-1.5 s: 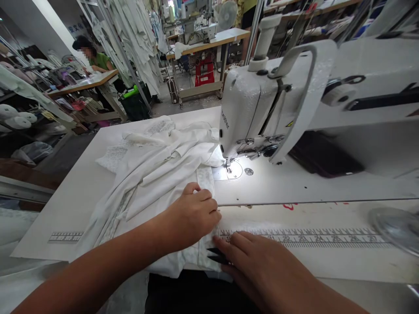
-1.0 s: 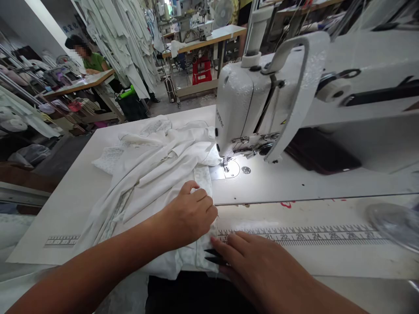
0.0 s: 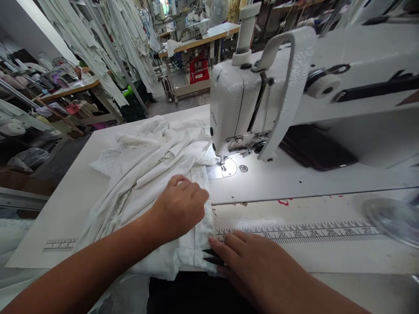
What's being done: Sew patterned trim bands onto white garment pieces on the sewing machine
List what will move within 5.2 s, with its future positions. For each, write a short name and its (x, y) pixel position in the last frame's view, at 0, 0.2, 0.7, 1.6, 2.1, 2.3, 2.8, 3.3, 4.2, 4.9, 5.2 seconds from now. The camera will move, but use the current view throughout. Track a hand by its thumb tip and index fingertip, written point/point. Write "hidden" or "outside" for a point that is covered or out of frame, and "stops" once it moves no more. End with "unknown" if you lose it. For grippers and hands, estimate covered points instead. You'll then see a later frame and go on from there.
white garment piece with patterned trim: (151, 179) (151, 178) (149, 190) (137, 189) (139, 191) (135, 190) (136, 194) (136, 194) (140, 193) stops
red-handled thread snips: (215, 257) (215, 258) (272, 199) (202, 205) (205, 202) (204, 204) (214, 205) (204, 223) (197, 221) stops
left hand: (200, 198)/(198, 205) (200, 214)/(203, 211) (201, 250)/(205, 231) (149, 224)/(156, 224) (141, 220)/(147, 217) (150, 219)/(147, 202) (177, 223)/(179, 227) (187, 229)/(187, 234) (183, 224)/(188, 224) (184, 225)/(190, 223) (185, 226)/(191, 226)
right hand: (220, 262)/(208, 247) (225, 263)/(211, 250) (272, 203)/(259, 205) (183, 212)/(187, 195) (188, 211)/(189, 196) (190, 212)/(189, 203) (195, 211)/(194, 201) (202, 221)/(195, 215) (199, 228)/(190, 208) (200, 229)/(190, 210) (199, 230)/(187, 211)

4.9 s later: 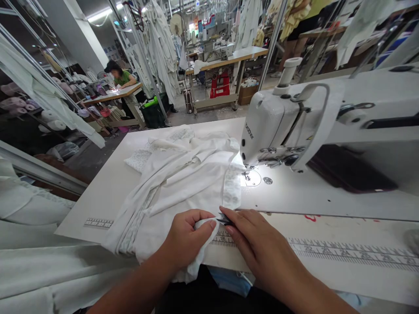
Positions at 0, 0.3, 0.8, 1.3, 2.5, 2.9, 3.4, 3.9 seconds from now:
red-handled thread snips: (226, 220) (226, 220) (233, 219) (235, 225) (228, 223) (239, 219) (246, 212) (244, 236)
left hand: (215, 220)/(218, 221) (216, 222)/(220, 223) (218, 220)/(219, 224) (220, 222)/(223, 223) (221, 223)/(224, 227) (221, 223)/(222, 227) (205, 222)/(203, 225) (212, 227)/(214, 226)
right hand: (230, 226)/(218, 209) (229, 227)/(217, 210) (233, 223)/(225, 208) (234, 228)/(225, 219) (235, 228)/(227, 224) (229, 215)/(227, 197) (231, 211)/(232, 202) (232, 229)/(230, 215)

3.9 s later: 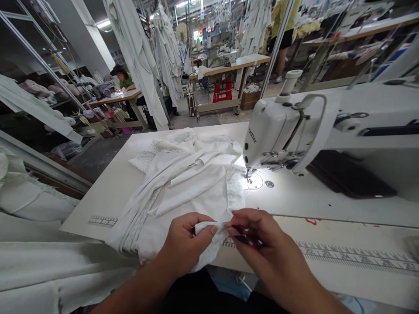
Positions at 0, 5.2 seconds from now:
red-handled thread snips: (246, 235) outside
left hand: (215, 226)/(217, 226) outside
right hand: (234, 229)/(233, 215) outside/(337, 298)

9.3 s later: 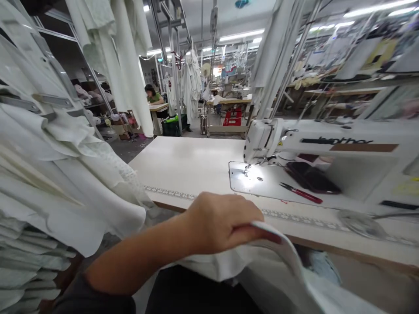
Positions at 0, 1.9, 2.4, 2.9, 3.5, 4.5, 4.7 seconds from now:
white garment piece with patterned trim: (268, 266) (219, 215) (214, 196) (226, 203) (223, 199) (230, 200) (231, 200)
left hand: (271, 233)/(260, 234) (205, 179)/(203, 170) (214, 164)/(215, 164) (241, 183)/(241, 181) (241, 184)/(237, 187) (247, 173)/(244, 176) (249, 174)/(247, 177)

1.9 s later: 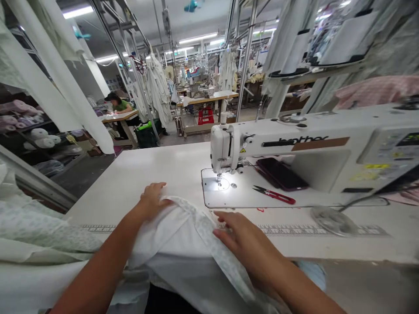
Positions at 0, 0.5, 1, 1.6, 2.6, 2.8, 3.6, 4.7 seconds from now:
white garment piece with patterned trim: (190, 249) (174, 237) (194, 236) (191, 229) (199, 228) (201, 226) (204, 227) (199, 227)
left hand: (173, 201)/(171, 189) (172, 188)/(175, 187) (208, 203)/(209, 198) (209, 205)/(206, 207) (215, 186)/(213, 190) (217, 187)/(216, 190) (219, 195)/(209, 203) (215, 194)/(216, 199)

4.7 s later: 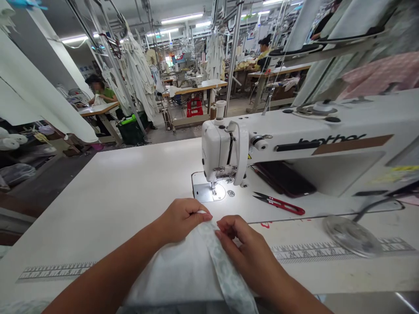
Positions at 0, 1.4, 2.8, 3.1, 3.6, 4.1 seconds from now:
white garment piece with patterned trim: (190, 270) (198, 267) (200, 247) stops
left hand: (210, 215)/(211, 221) (208, 210)/(215, 205) (209, 201)/(212, 207) stops
right hand: (219, 230)/(219, 232) (221, 243)/(216, 219) (221, 230)/(216, 209) stops

